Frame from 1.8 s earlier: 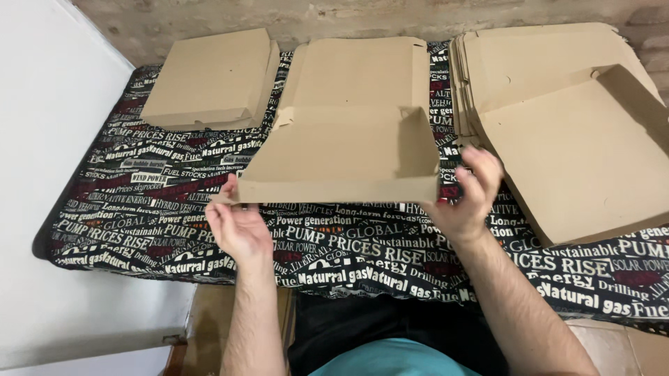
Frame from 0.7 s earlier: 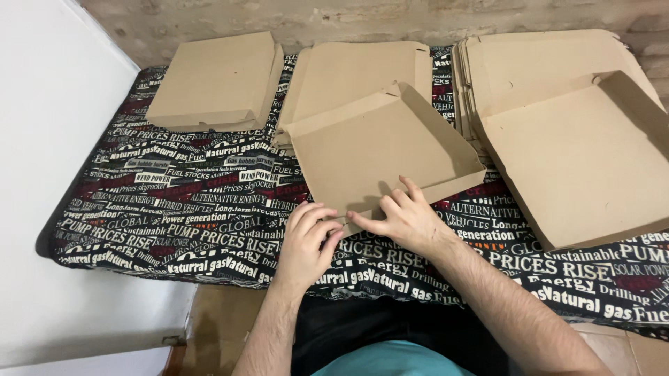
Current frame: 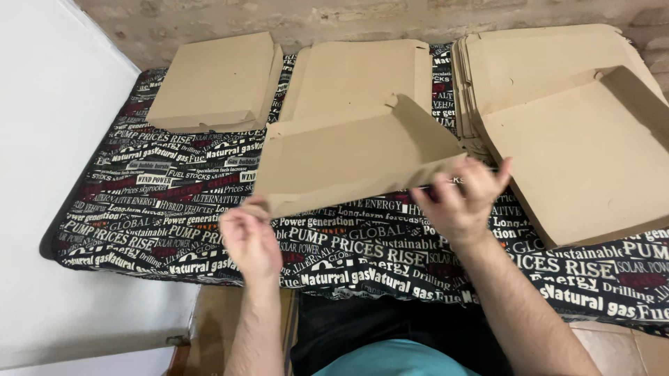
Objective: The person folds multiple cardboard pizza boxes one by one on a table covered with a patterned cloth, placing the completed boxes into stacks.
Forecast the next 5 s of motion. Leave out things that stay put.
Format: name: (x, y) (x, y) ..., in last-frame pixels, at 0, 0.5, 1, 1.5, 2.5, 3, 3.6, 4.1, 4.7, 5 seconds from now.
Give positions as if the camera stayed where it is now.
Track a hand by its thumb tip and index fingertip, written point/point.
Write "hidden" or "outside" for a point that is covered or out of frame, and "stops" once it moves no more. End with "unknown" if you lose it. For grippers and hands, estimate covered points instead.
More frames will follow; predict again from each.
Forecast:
cardboard pizza box base: (355, 159) (364, 162) (369, 157) (342, 180) (371, 80) (351, 98) (357, 99) (355, 96) (352, 100) (370, 91)
left hand: (246, 213)/(250, 217) (235, 208)/(226, 184) (364, 242)/(357, 238) (319, 255)/(331, 265) (325, 240)/(323, 240) (327, 242)/(325, 244) (327, 242)/(326, 246) (327, 244)/(327, 248) (327, 242)/(327, 245) (330, 240)/(329, 242)
right hand: (417, 182)/(432, 175) (398, 203)/(385, 214) (370, 228)/(367, 225) (414, 190)/(401, 185) (391, 132)/(402, 133) (361, 135)/(354, 138) (361, 142)/(357, 151) (363, 135)/(356, 151) (359, 150)/(383, 130) (468, 141)/(473, 117)

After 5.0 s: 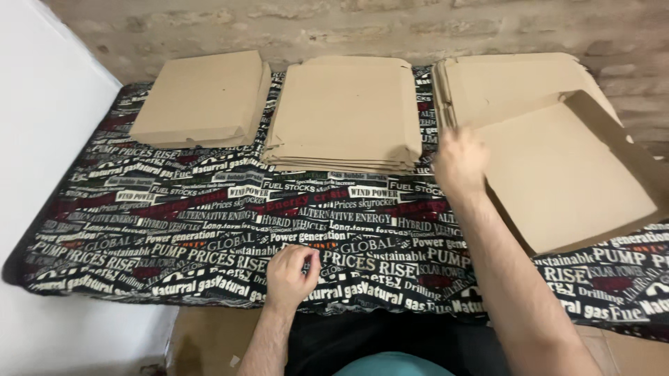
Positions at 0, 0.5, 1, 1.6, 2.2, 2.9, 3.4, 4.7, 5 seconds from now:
cardboard pizza box lid: (559, 172) (502, 151) (437, 181) (441, 181) (372, 185) (416, 165) (423, 174) stops
left hand: (317, 252)/(316, 255) (359, 250)/(359, 239) (370, 248)/(369, 247) (367, 252)/(366, 251) (264, 215)/(266, 218) (312, 223)/(295, 204) (380, 251)/(374, 247) (356, 240)/(352, 218) (352, 238)/(356, 233)
right hand: (444, 155)/(448, 132) (462, 215)/(456, 214) (394, 249)/(394, 240) (393, 235)/(392, 233) (452, 211)/(456, 184) (426, 223)/(414, 235) (400, 231)/(388, 229) (456, 200)/(435, 199) (437, 200)/(428, 197)

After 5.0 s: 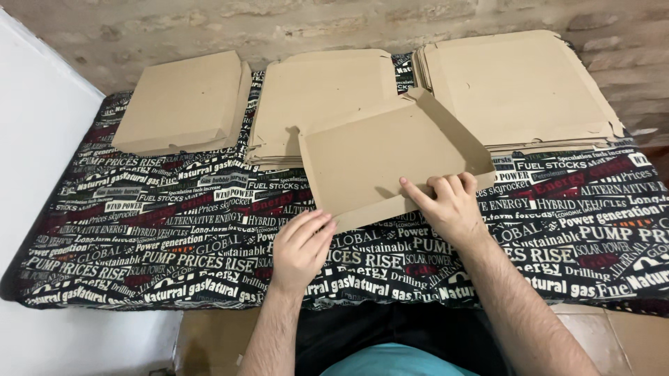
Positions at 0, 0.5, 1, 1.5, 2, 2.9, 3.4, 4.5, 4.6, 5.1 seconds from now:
cardboard pizza box lid: (391, 162) (390, 159) (385, 160) (380, 166) (401, 175) (389, 166) (400, 162) (523, 92) (522, 90) (507, 91)
left hand: (335, 230)/(337, 224) (332, 226)/(325, 220) (330, 226)/(328, 223) (260, 216)/(263, 217) (277, 218)/(267, 197) (362, 246)/(362, 242) (330, 261)/(328, 252) (337, 246)/(335, 245) (338, 248)/(336, 243) (236, 155)/(232, 155)
right hand: (417, 186)/(407, 184) (420, 190)/(401, 191) (416, 199)/(387, 199) (456, 172)/(529, 153) (418, 205)/(407, 201) (389, 220)/(381, 200) (450, 191)/(473, 183) (539, 137)/(570, 138) (529, 138)/(570, 139) (444, 186)/(457, 189)

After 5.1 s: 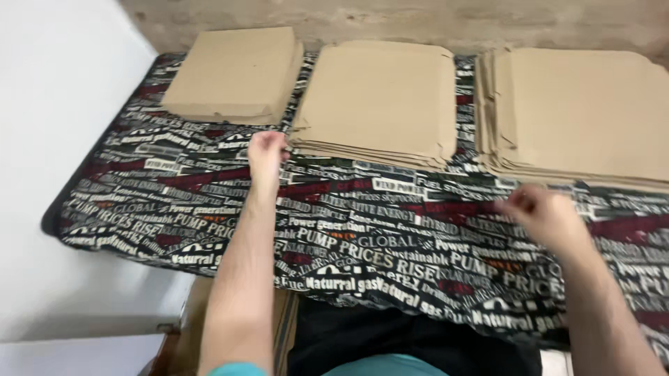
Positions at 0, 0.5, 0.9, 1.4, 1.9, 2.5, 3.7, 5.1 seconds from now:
cardboard pizza box lid: (232, 73) (233, 74) (228, 59) (339, 91) (399, 211) (404, 203) outside (655, 188)
cardboard pizza box base: hidden hidden hidden hidden hidden hidden (397, 207) (400, 175)
left hand: (281, 135)/(278, 134) (262, 104)/(261, 115) (254, 82)/(232, 91) (287, 170)/(274, 143) (323, 241)/(309, 214) (326, 222)/(307, 196) (412, 283)/(431, 274) (359, 259)/(364, 259)
right hand: (494, 207)/(507, 212) (473, 254)/(479, 255) (472, 258)/(478, 257) (515, 209)/(511, 200) (475, 230)/(476, 218) (479, 218)/(492, 193) (596, 213)/(597, 216) (431, 215)/(432, 217)

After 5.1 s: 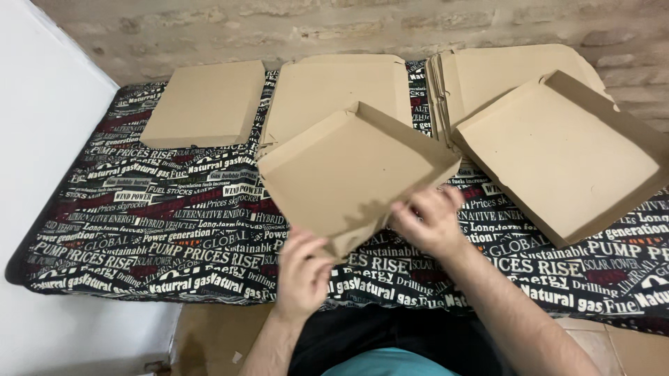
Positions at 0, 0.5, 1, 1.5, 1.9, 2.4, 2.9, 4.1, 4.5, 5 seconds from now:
cardboard pizza box base: (358, 175) (339, 196) (329, 200) (374, 169) (375, 168) (333, 182) (366, 177) (382, 160) (385, 167) (386, 167)
left hand: (329, 260)/(333, 259) (214, 259)/(206, 234) (235, 256)/(166, 248) (341, 246)/(336, 236) (331, 241)/(330, 241) (215, 230)/(218, 228) (343, 269)/(333, 252) (325, 255)/(322, 233) (338, 238)/(333, 230) (337, 241)/(335, 239)
right hand: (393, 209)/(392, 210) (420, 208)/(423, 203) (384, 283)/(379, 301) (352, 234)/(346, 230) (354, 231)/(349, 226) (412, 190)/(415, 176) (356, 232)/(342, 228) (375, 217)/(355, 222) (362, 225)/(351, 225) (364, 227)/(346, 225)

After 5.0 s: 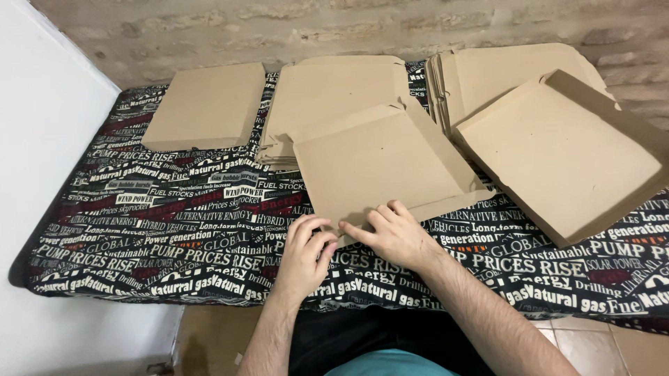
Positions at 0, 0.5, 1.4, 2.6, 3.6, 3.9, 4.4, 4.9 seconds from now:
cardboard pizza box base: (385, 167) (374, 170) (397, 66) (333, 106) (343, 106) (351, 107) (346, 109) (344, 108)
left hand: (336, 242)/(335, 239) (321, 244)/(318, 243) (336, 252)/(334, 246) (341, 258)/(337, 262) stops
right hand: (363, 227)/(346, 225) (372, 228)/(361, 213) (456, 79)/(457, 72) (336, 137)/(335, 144) (352, 146)/(357, 145) (344, 154)/(341, 154) (339, 155)/(333, 159) (332, 153)/(324, 157)

